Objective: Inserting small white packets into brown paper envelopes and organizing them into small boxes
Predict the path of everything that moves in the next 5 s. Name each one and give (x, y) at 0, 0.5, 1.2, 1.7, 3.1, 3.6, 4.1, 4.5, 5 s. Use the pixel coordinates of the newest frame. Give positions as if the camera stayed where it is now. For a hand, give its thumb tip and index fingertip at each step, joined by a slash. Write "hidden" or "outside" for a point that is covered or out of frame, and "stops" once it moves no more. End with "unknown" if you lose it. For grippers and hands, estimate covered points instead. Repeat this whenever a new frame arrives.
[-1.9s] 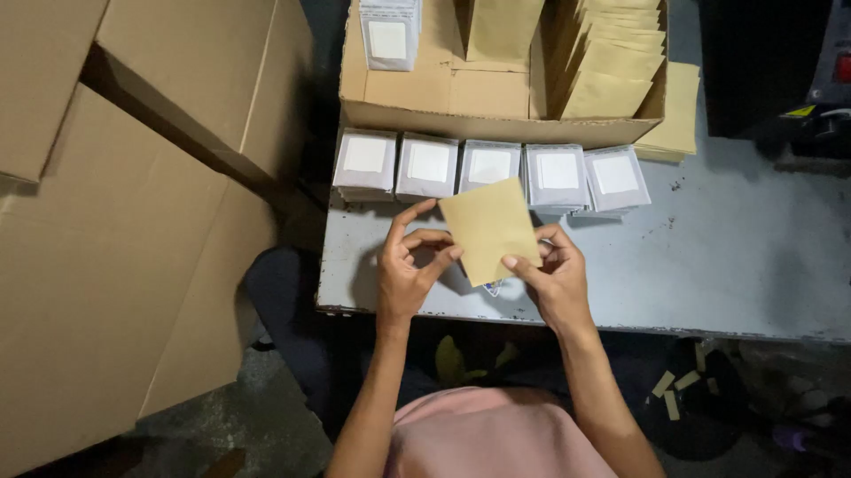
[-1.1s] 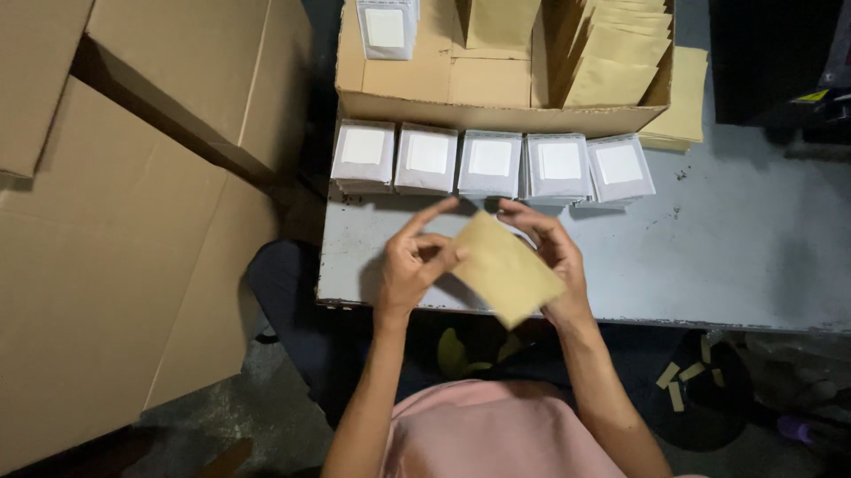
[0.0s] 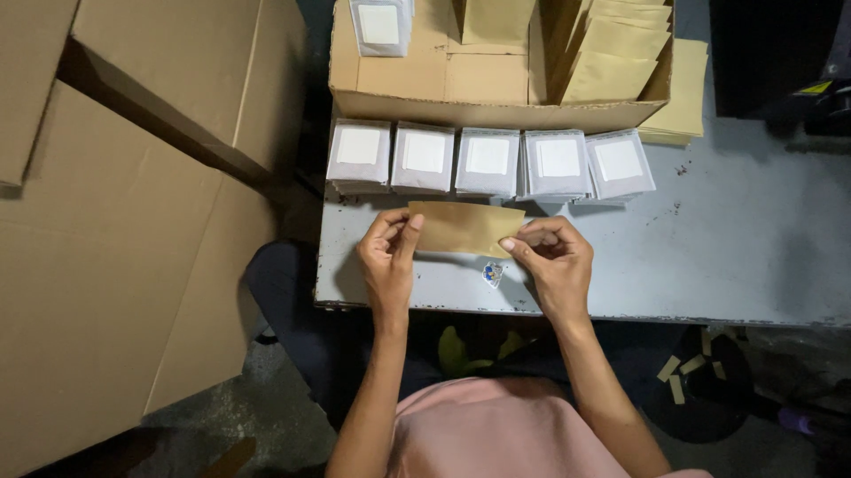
brown paper envelope: (464, 228) (466, 228) (476, 231) (472, 244) (479, 241) (439, 245) (401, 239) (396, 238) (411, 240)
small white packet: (618, 163) (618, 163) (618, 163) (618, 163) (618, 163) (618, 163) (618, 163) (621, 164) (633, 208)
left hand: (417, 218)/(418, 218) (418, 216)/(418, 219) (427, 224)/(427, 224) (421, 221)/(426, 225) (434, 254)/(387, 200) (463, 255)/(386, 203) (402, 241)/(349, 207) (394, 239)/(347, 205) (391, 239)/(362, 218)
right hand: (502, 241)/(523, 230) (502, 241)/(520, 228) (515, 233)/(512, 237) (514, 242)/(499, 241) (509, 282)/(499, 253) (456, 319)/(456, 266) (635, 180)/(671, 159) (622, 184)/(659, 172) (644, 223)/(686, 201)

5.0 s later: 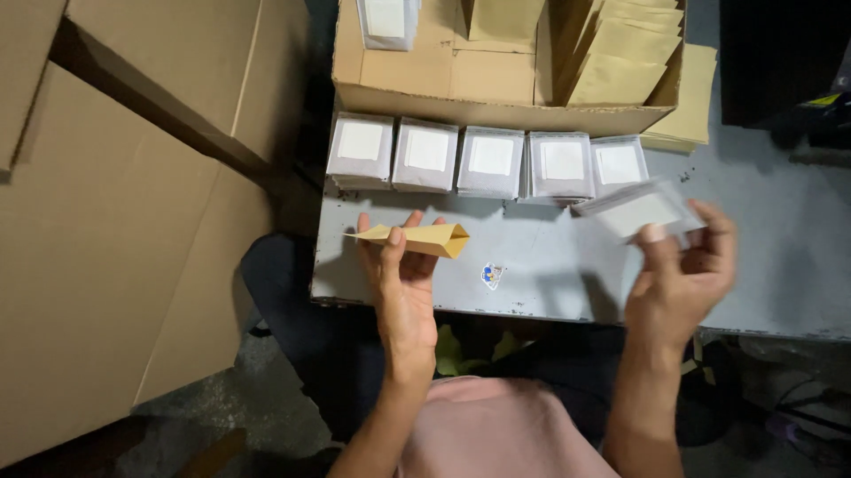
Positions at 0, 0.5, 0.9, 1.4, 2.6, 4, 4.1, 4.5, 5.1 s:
brown paper envelope: (414, 239) (418, 248) (412, 247) (425, 244) (421, 245) (522, 207) (508, 221) (493, 220) (571, 122)
small white packet: (640, 214) (506, 257) (483, 252) (480, 251) (479, 265) hidden hidden hidden hidden
left hand: (394, 237)/(364, 215) (403, 237)/(375, 220) (423, 242)/(362, 224) (425, 235)/(376, 226) (426, 248)/(376, 218) (486, 254)/(493, 252) (470, 254)/(455, 236) (454, 198)/(461, 203) (527, 111)/(524, 104)
right hand: (651, 230)/(694, 209) (506, 263)/(518, 257) (499, 258)/(501, 245) (489, 251)/(497, 251) (493, 262)/(496, 252) (549, 195)/(533, 180) (535, 209)/(523, 194) (508, 261)/(507, 212) (597, 111)/(612, 114)

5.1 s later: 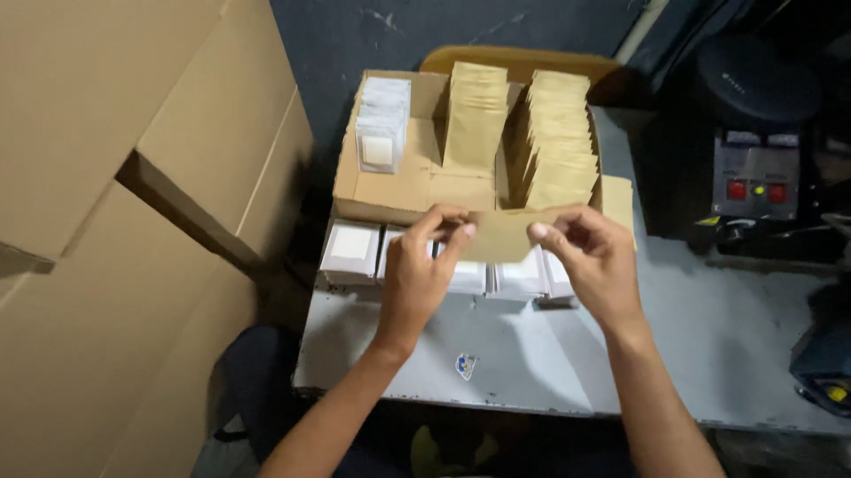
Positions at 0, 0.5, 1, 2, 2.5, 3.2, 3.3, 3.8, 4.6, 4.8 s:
brown paper envelope: (505, 235) (483, 141) (470, 151) stops
brown paper envelope: (617, 206) (617, 206) (617, 206) (617, 206) (617, 206) (619, 214) (624, 214) (604, 244) (491, 288) (486, 301)
left hand: (473, 228)/(472, 222) (459, 124)/(459, 119) (444, 140)/(447, 132) (444, 141)/(443, 122) (438, 164)/(434, 142) (423, 238)/(428, 230) (424, 241)/(429, 233) (485, 267)/(475, 244) (425, 266)/(441, 254) (454, 290)/(440, 251)
right hand: (527, 227)/(538, 229) (525, 123)/(525, 109) (504, 134)/(498, 121) (511, 133)/(508, 109) (639, 164)/(637, 157) (606, 235)/(648, 218) (617, 233)/(654, 217) (567, 270)/(589, 260) (520, 290)/(528, 287) (522, 291)/(525, 297)

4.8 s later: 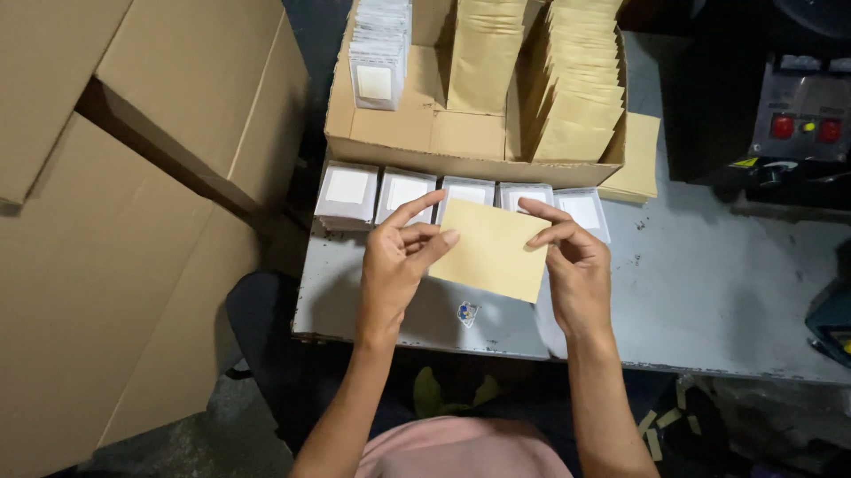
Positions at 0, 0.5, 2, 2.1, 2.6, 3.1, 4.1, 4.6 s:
brown paper envelope: (489, 250) (486, 241) (456, 249) (454, 258) (446, 275) (447, 277) (457, 283) (474, 275)
left hand: (455, 238)/(440, 195) (451, 246)/(433, 203) (419, 248)/(421, 255) (422, 259)/(419, 271) (413, 269)/(409, 268) (413, 270)/(411, 268) (419, 279)/(419, 273) (431, 282)/(423, 266)
right hand: (529, 240)/(533, 246) (518, 249)/(545, 210) (497, 261)/(522, 242) (493, 268)/(522, 252) (478, 289)/(495, 285) (477, 291)/(492, 271) (481, 295)/(475, 282) (512, 273)/(493, 258)

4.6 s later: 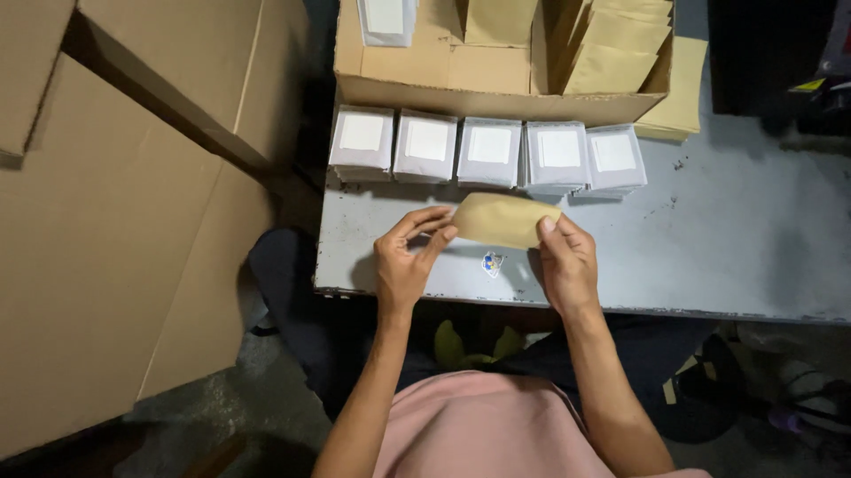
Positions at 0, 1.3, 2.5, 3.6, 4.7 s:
brown paper envelope: (505, 220) (461, 181) (433, 168) (460, 180) (470, 188)
small white packet: (614, 155) (614, 155) (652, 153) (530, 202) hidden
left hand: (460, 229)/(450, 213) (488, 187)/(416, 136) (433, 159)/(390, 130) (477, 173)/(410, 148) (454, 172)/(433, 159)
right hand: (545, 217)/(524, 203) (479, 252)/(481, 201) (655, 163)/(698, 166) (531, 204)/(539, 204) (520, 215)/(565, 181)

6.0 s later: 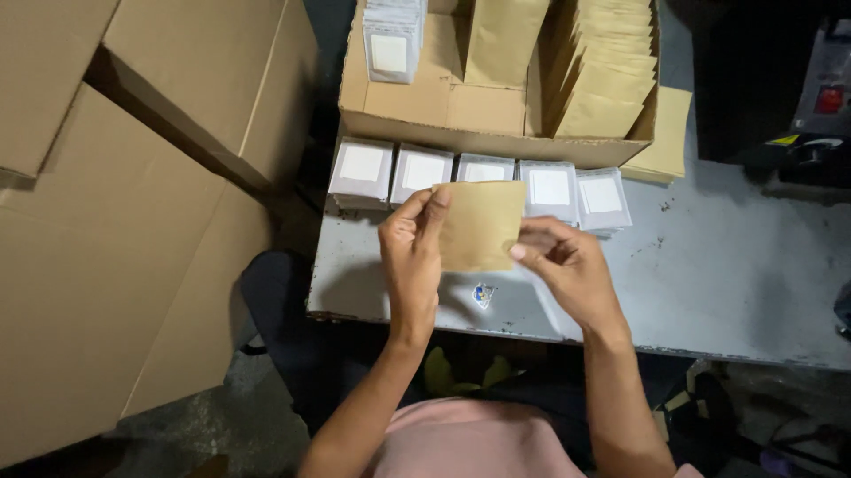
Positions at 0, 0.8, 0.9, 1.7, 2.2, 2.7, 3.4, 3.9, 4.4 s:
brown paper envelope: (477, 226) (513, 58) (506, 55) (497, 55) (503, 42) stops
brown paper envelope: (668, 134) (668, 134) (668, 134) (668, 134) (668, 134) (668, 134) (680, 116) (773, 67) (573, 172)
left hand: (447, 191)/(462, 203) (488, 25)/(486, 20) (477, 23)/(483, 25) (452, 20)/(467, 3) (461, 16)/outside (459, 89)/(460, 79) (432, 182)/(438, 176) (440, 186)/(440, 186) (508, 206)/(502, 219)
right hand: (504, 251)/(505, 223) (557, 31)/(565, 27) (552, 32)/(560, 17) (546, 27)/(542, 12) (635, 4)/outside (674, 142)/(693, 135) (681, 150)/(694, 158) (726, 155)/(759, 166) (522, 217)/(540, 204)

